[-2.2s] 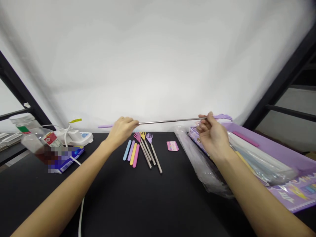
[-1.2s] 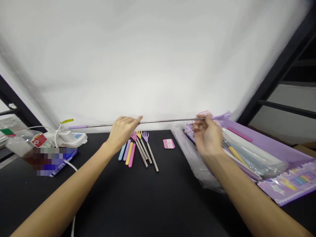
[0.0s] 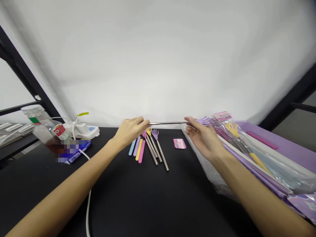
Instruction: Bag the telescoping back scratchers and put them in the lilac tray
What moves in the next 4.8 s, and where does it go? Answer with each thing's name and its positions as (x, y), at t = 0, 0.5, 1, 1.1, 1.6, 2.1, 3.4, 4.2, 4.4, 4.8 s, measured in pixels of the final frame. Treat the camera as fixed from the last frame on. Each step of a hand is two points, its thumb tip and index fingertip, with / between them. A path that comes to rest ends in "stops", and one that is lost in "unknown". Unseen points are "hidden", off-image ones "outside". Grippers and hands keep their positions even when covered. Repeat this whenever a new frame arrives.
purple telescoping back scratcher: (167, 123) (159, 126) (159, 133) (160, 135) (161, 137) (161, 136) (179, 131) (180, 131) (166, 135) (162, 133)
clear plastic sleeve bag: hidden hidden hidden hidden hidden (194, 135) (157, 139) (148, 129) (149, 131) (152, 128)
left hand: (149, 125)/(146, 124) (154, 127)/(151, 128) (158, 135)/(160, 136) (158, 137)/(159, 137) (159, 139)/(160, 139) (168, 129)/(168, 137) (155, 126)/(146, 111) (151, 119)/(146, 116) (160, 125)/(154, 117) (154, 124)/(149, 114)
right hand: (189, 117)/(191, 120) (181, 124)/(181, 126) (196, 139)/(193, 132) (197, 143)/(194, 136) (198, 146)/(194, 137) (198, 131)/(193, 129) (189, 133)/(188, 140) (187, 134)/(187, 139) (177, 136)/(181, 137) (184, 148)/(183, 141)

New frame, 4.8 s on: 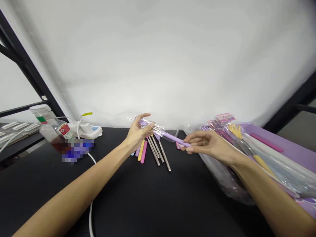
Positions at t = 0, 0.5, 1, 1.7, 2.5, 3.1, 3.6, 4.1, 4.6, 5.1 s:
purple telescoping back scratcher: (164, 134) (148, 124) (153, 128) (156, 128) (157, 127) (159, 129) (158, 144) (173, 160) (174, 169) (170, 188)
clear plastic sleeve bag: (154, 129) (149, 125) (154, 130) (155, 125) (156, 124) (158, 125) (160, 143) (177, 161) (179, 170) (175, 186)
left hand: (157, 125)/(151, 116) (167, 131)/(164, 127) (168, 137)/(163, 133) (174, 154)/(169, 135) (171, 152)/(174, 127) (172, 156)/(175, 137) (144, 110)/(139, 107) (157, 118)/(148, 118) (163, 128)/(155, 120) (170, 143)/(164, 124)
right hand: (187, 149)/(185, 143) (183, 139)/(185, 138) (177, 152)/(174, 147) (172, 149)/(171, 142) (173, 151)/(173, 149) (172, 149)/(175, 153) (176, 159)/(184, 161) (167, 160)/(171, 157) (169, 167)/(171, 163) (183, 150)/(178, 137)

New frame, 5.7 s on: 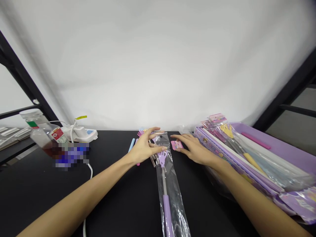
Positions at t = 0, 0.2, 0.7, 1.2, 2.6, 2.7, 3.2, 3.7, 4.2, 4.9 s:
purple telescoping back scratcher: (165, 193) (165, 193) (165, 193) (165, 193) (160, 196) (160, 196) (152, 185) (152, 184) (152, 184) (157, 182)
clear plastic sleeve bag: (170, 189) (170, 189) (170, 189) (170, 189) (165, 189) (165, 189) (156, 182) (156, 183) (156, 183) (160, 182)
pink label card: (176, 145) (176, 145) (177, 144) (182, 136) (168, 133) (168, 132) (168, 125) (167, 129) (165, 135) (160, 133)
left hand: (167, 149)/(162, 130) (167, 149)/(162, 129) (167, 149)/(162, 129) (168, 149)/(162, 129) (170, 153)/(163, 131) (170, 153)/(164, 133) (168, 143)/(164, 140) (167, 143)/(163, 143) (168, 143)/(165, 142) (164, 139)/(161, 139)
right hand: (178, 147)/(171, 137) (176, 147)/(170, 136) (176, 148)/(169, 134) (178, 138)/(175, 134) (169, 132)/(166, 131) (171, 132)/(166, 132) (167, 126)/(166, 125) (168, 129)/(166, 133) (167, 130)/(165, 130) (164, 129)/(161, 126)

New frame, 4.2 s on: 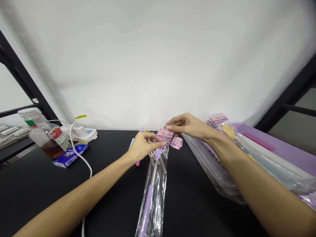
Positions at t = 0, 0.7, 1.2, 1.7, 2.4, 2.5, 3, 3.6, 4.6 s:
purple telescoping back scratcher: (152, 186) (157, 184) (157, 187) (184, 148) (258, 156) (259, 157) (263, 163) (261, 156) (250, 154)
clear plastic sleeve bag: (156, 184) (160, 184) (161, 185) (187, 149) (259, 155) (260, 156) (264, 162) (264, 157) (250, 152)
pink label card: (165, 135) (161, 133) (163, 134) (150, 114) (224, 118) (225, 119) hidden hidden hidden
left hand: (169, 143)/(165, 143) (165, 139)/(161, 139) (169, 142)/(165, 140) (161, 118)/(157, 116) (224, 141)/(221, 135) (226, 143)/(225, 137) (230, 146)/(230, 141) (222, 144)/(223, 138) (136, 141)/(136, 140)
right hand: (167, 130)/(165, 130) (164, 129)/(161, 126) (162, 131)/(161, 131) (171, 144)/(179, 137) (247, 142)/(250, 142) (248, 147)/(252, 147) (245, 149)/(241, 143) (238, 128)/(236, 131) (162, 142)/(159, 142)

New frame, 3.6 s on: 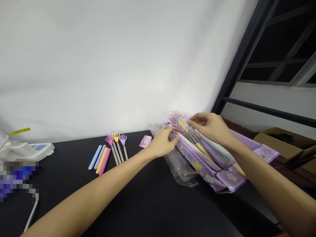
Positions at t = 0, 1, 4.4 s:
left hand: (179, 138)/(180, 132) (101, 149)/(102, 148) (60, 111)/(67, 109)
right hand: (188, 122)/(188, 125) (129, 145)/(126, 145) (145, 121)/(136, 112)

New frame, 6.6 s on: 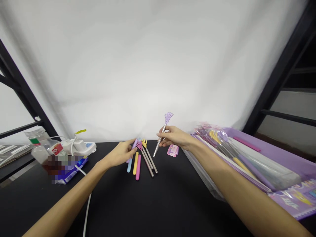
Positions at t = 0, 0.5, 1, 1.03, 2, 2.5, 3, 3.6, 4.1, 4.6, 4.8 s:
metal rod with purple claw: (161, 135) (170, 127) (169, 129) (169, 129) (164, 130) (165, 137) (166, 137) (171, 128) (164, 135) (165, 137) (168, 136)
purple handle grip: (132, 149) (141, 146) (141, 146) (141, 146) (138, 146) (141, 147) (147, 146) (164, 149) (162, 154) (163, 154) (164, 154)
left hand: (140, 148)/(141, 143) (145, 147)/(147, 142) (146, 145)/(149, 142) (147, 145)/(149, 144) (144, 145)/(147, 145) (148, 146)/(150, 147) (156, 144)/(156, 153) (153, 144)/(155, 147) (155, 145)/(156, 149) (155, 146)/(156, 150) (156, 147)/(158, 149)
right hand: (156, 135)/(159, 134) (167, 118)/(167, 126) (164, 120)/(164, 129) (164, 119)/(164, 129) (170, 120)/(174, 122) (163, 129)/(175, 134) (162, 132)/(173, 135) (173, 97)/(179, 116) (161, 105)/(169, 124) (159, 110)/(167, 126) (165, 111)/(171, 127)

